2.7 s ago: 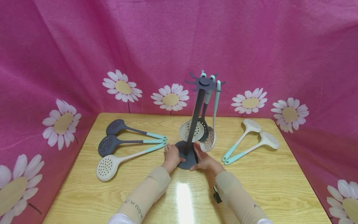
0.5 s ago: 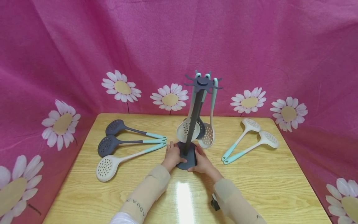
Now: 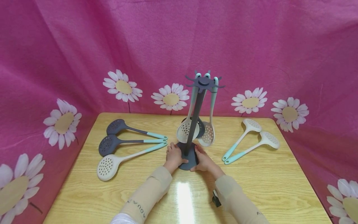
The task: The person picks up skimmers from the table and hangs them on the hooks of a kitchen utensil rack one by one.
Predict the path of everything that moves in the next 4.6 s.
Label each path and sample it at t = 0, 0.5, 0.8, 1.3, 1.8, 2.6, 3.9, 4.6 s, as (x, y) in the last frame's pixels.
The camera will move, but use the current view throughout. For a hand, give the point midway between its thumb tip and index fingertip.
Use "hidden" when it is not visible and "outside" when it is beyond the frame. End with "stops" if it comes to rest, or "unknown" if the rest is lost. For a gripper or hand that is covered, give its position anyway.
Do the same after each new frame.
left hand: (184, 152) (184, 152) (183, 151) (173, 132) (173, 102) (191, 86) stops
right hand: (195, 156) (194, 155) (195, 155) (201, 155) (224, 145) (243, 151) (240, 153) (246, 142)

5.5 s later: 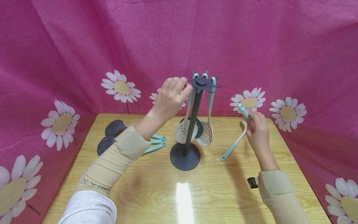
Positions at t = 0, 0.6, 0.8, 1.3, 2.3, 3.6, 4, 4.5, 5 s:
white skimmer with mint handle: (249, 121) (243, 113) (239, 112) (232, 112) (219, 116) (213, 118) stops
right hand: (246, 115) (240, 107) (237, 105) (230, 103) (218, 107) (211, 109) (212, 108) (225, 107) (230, 118)

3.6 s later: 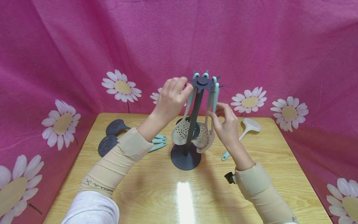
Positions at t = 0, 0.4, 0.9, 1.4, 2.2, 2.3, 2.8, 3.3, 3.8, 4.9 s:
white skimmer with mint handle: (242, 137) (242, 137) (242, 137) (242, 137) (242, 137) (242, 137) (242, 137) (242, 137) (241, 137) (240, 124)
right hand: (212, 109) (213, 108) (226, 106) (231, 117) (234, 137) (233, 138) (229, 147) (229, 151) (230, 149) (232, 119)

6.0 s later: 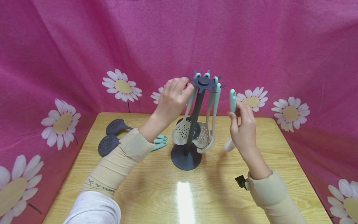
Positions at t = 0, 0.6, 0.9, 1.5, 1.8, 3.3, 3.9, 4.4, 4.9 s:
white skimmer with mint handle: (233, 118) (225, 121) (219, 123) (212, 126) (211, 126) (205, 125) stops
right hand: (230, 107) (221, 109) (217, 110) (212, 110) (210, 111) (214, 106) (227, 88) stops

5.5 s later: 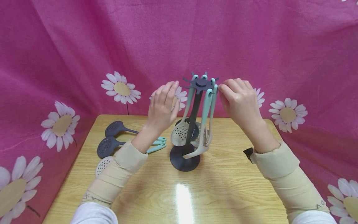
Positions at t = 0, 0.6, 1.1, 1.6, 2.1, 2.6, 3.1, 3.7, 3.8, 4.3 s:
white skimmer with mint handle: (114, 164) (114, 164) (114, 164) (125, 160) (125, 160) (127, 159) (133, 151) (145, 129) (146, 126) (152, 116)
left hand: (181, 93) (163, 126) (156, 145) (156, 147) (156, 147) (156, 145) (156, 137) (160, 118) (160, 116) (164, 104)

